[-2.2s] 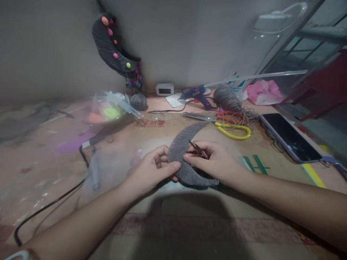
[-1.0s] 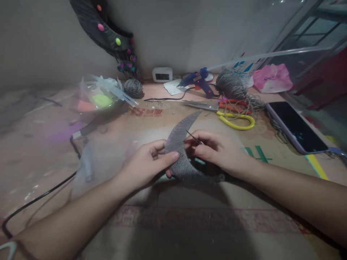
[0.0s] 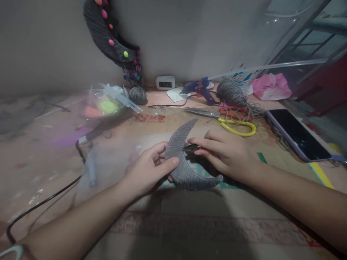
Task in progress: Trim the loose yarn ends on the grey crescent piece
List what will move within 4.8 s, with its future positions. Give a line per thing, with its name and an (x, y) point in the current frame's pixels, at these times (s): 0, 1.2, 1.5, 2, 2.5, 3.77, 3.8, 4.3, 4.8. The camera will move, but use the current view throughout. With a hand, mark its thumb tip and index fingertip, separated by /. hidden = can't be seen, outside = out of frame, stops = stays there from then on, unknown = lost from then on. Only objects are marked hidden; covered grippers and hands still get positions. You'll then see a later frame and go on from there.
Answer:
grey yarn-wrapped crescent: (182, 167) (183, 170) (183, 170) (183, 173) (182, 168) (180, 171) (180, 171) (181, 172) (177, 176)
small dark thread snips: (192, 148) (192, 149) (192, 150) (191, 151) (200, 143) (205, 144) (206, 145) (202, 148) (203, 149)
left hand: (184, 159)/(181, 154) (185, 166)/(184, 155) (185, 163)/(184, 157) (187, 166)/(186, 158) (184, 159)/(182, 158) (185, 159)/(183, 159) (185, 160)/(183, 159) (183, 162)/(182, 168) (181, 156)/(178, 164)
right hand: (197, 152)/(189, 143) (197, 153)/(189, 144) (196, 154)/(189, 144) (197, 154)/(188, 145) (200, 146)/(192, 140) (197, 150)/(193, 145) (196, 150)/(193, 145) (187, 153)/(192, 158) (191, 154)/(190, 156)

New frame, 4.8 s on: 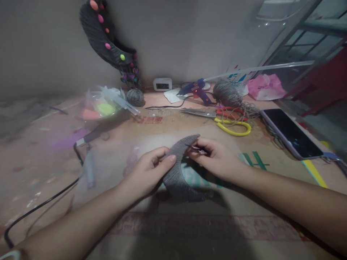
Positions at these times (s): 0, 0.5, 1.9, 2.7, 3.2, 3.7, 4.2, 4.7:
small dark thread snips: (198, 149) (189, 145) (188, 147) (187, 148) (188, 149) (187, 149) (192, 143) (189, 144)
left hand: (178, 156)/(175, 165) (175, 152)/(176, 153) stops
right hand: (187, 154)/(186, 156) (193, 149)/(186, 142) (192, 150)/(186, 144) (191, 151)/(186, 145) (192, 152)/(186, 145) (192, 153)/(186, 145) (195, 148)/(187, 142) (193, 148)/(188, 141)

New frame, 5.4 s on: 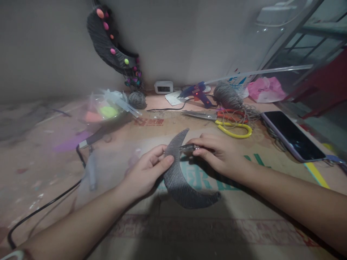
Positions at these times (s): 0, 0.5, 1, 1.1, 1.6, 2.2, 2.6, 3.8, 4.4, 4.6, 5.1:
grey yarn-wrapped crescent: (176, 182) (176, 182) (176, 183) (177, 182) (176, 178) (178, 178) (178, 184) (183, 183) (182, 180) (182, 181) (184, 183)
small dark thread snips: (190, 148) (190, 148) (190, 147) (191, 146) (202, 139) (209, 135) (199, 147) (196, 151) (193, 152) (196, 150) (198, 150)
left hand: (176, 158)/(179, 156) (177, 158)/(179, 155) (178, 158)/(179, 156) (178, 158)/(180, 154) (178, 153)/(179, 152) (180, 155)/(176, 160) (183, 160)/(179, 168) (183, 160)/(182, 166) (182, 159)/(179, 161) (182, 159)/(180, 160) (183, 161)/(178, 164)
right hand: (193, 150)/(187, 148) (193, 151)/(187, 147) (193, 150)/(187, 146) (194, 149)/(187, 147) (197, 143)/(195, 139) (196, 140)/(204, 142) (183, 151)/(189, 153) (180, 161)/(185, 158) (179, 164)/(187, 161) (181, 163)/(186, 158) (183, 160)/(188, 156)

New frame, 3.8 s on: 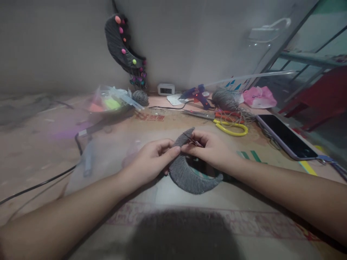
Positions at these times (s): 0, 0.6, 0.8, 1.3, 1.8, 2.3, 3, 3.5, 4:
left hand: (182, 149)/(180, 157) (181, 148)/(178, 152) (181, 148)/(178, 150) (182, 149)/(176, 153) (182, 151)/(178, 158) (184, 151)/(179, 156) (182, 145)/(176, 150) stops
right hand: (179, 149)/(184, 148) (178, 151)/(186, 151) (180, 149)/(185, 147) (182, 148)/(186, 147) (181, 151)/(191, 153) (183, 151)/(188, 154) (195, 145)/(187, 139) stops

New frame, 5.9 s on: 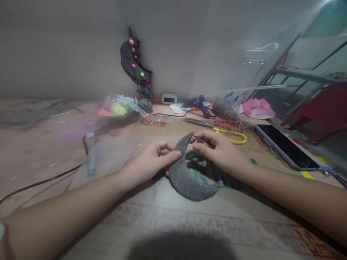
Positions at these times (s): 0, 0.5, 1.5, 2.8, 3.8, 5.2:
small dark thread snips: (202, 141) (199, 151) (189, 145) (204, 134) (199, 140) (190, 147)
left hand: (183, 153)/(176, 157) (186, 160)/(183, 161) (182, 155)/(181, 153) (182, 154)/(182, 155) (177, 145)/(178, 161) (182, 157)/(179, 162)
right hand: (191, 146)/(192, 145) (186, 153)/(189, 157) (193, 148)/(190, 143) (192, 139)/(194, 138) (188, 144)/(194, 151) (194, 151)/(185, 143)

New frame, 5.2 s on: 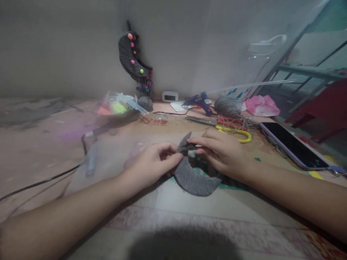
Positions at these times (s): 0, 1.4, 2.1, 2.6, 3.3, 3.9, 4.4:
grey yarn-wrapped crescent: (184, 176) (184, 176) (187, 177) (193, 157) (192, 154) (168, 132) (165, 131)
small dark thread snips: (192, 146) (194, 142) (205, 141) (217, 125) (220, 122) (203, 135) (210, 121)
left hand: (185, 156)/(181, 162) (186, 155)/(183, 161) (185, 153)/(182, 167) (190, 166)/(187, 168) (177, 146)/(179, 139) (172, 138)/(170, 143) (171, 137)/(170, 138)
right hand: (197, 150)/(187, 142) (199, 145)/(189, 138) (191, 147)/(197, 153) (204, 129)/(212, 140) (205, 127)/(216, 141) (194, 142)/(194, 143) (212, 124)/(200, 132)

